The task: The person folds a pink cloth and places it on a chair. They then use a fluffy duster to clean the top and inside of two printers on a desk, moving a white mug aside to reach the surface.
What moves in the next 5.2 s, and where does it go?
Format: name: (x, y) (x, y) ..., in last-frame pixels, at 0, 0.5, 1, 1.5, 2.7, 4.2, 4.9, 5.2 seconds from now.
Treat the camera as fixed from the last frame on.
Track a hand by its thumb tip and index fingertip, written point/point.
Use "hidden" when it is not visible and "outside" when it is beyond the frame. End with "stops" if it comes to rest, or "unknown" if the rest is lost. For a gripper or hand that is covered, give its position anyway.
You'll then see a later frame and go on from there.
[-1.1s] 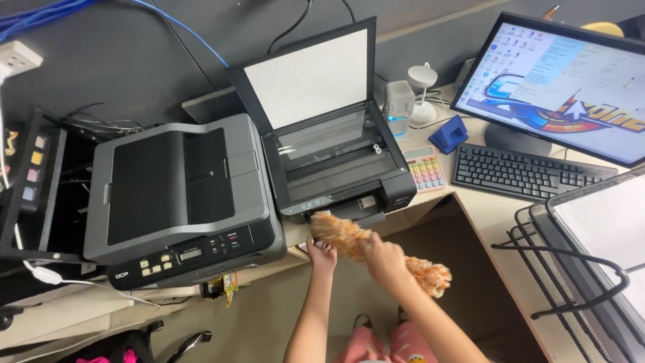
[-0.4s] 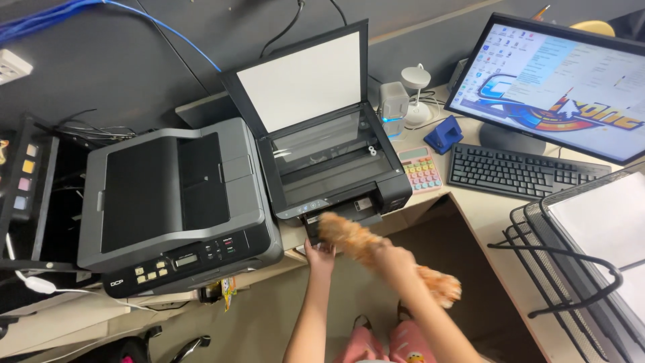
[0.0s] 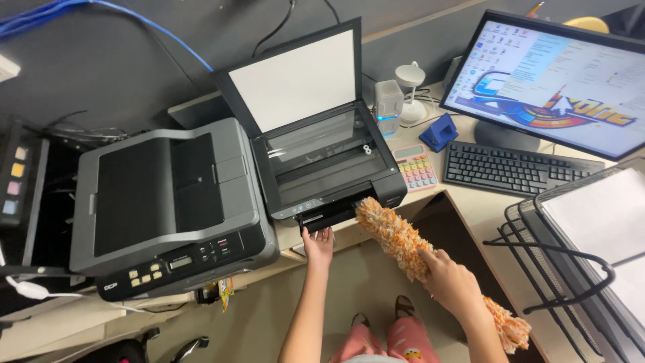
orange fluffy duster: (433, 270) (429, 276) (417, 275) (399, 264) (360, 241) (387, 241) stops
black printer output tray: hidden hidden hidden (327, 210) (338, 223) (340, 229) (335, 222) (335, 223)
printer front cover with DYE INK label: (331, 219) (338, 197) (335, 193) (326, 193) stops
left hand: (304, 226)/(315, 224) (303, 205)/(319, 202) (304, 192)/(322, 188) (320, 207)/(323, 203) (335, 251)/(335, 249) (352, 254)/(341, 238) stops
right hand: (427, 280)/(421, 252) (420, 283)/(412, 257) (411, 278)/(404, 258) (400, 273)/(396, 252) (367, 250)/(361, 240) (393, 257)/(389, 240) (403, 266)/(398, 245) (397, 261)/(392, 245)

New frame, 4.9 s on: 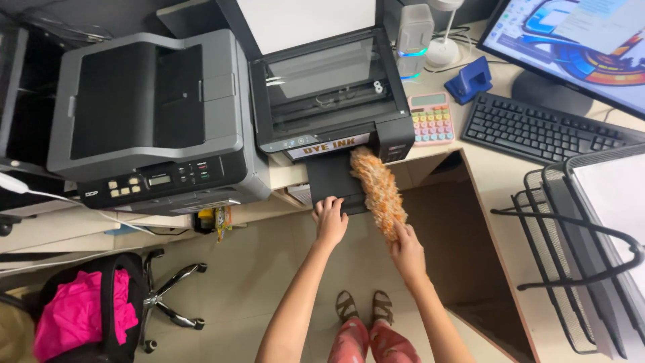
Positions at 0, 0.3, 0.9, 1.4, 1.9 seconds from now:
orange fluffy duster: (388, 210) (385, 211) (382, 207) (388, 260) (327, 214)
black printer output tray: (336, 183) (335, 184) (336, 183) (338, 184) (349, 180)
left hand: (345, 215)/(341, 199) (346, 215)/(341, 199) (348, 218)/(341, 198) (323, 211)/(309, 199) (294, 213)/(312, 206)
right hand: (398, 239)/(397, 217) (393, 233)/(391, 216) (387, 217)/(387, 200) (391, 294)/(395, 277) (325, 227)/(324, 208)

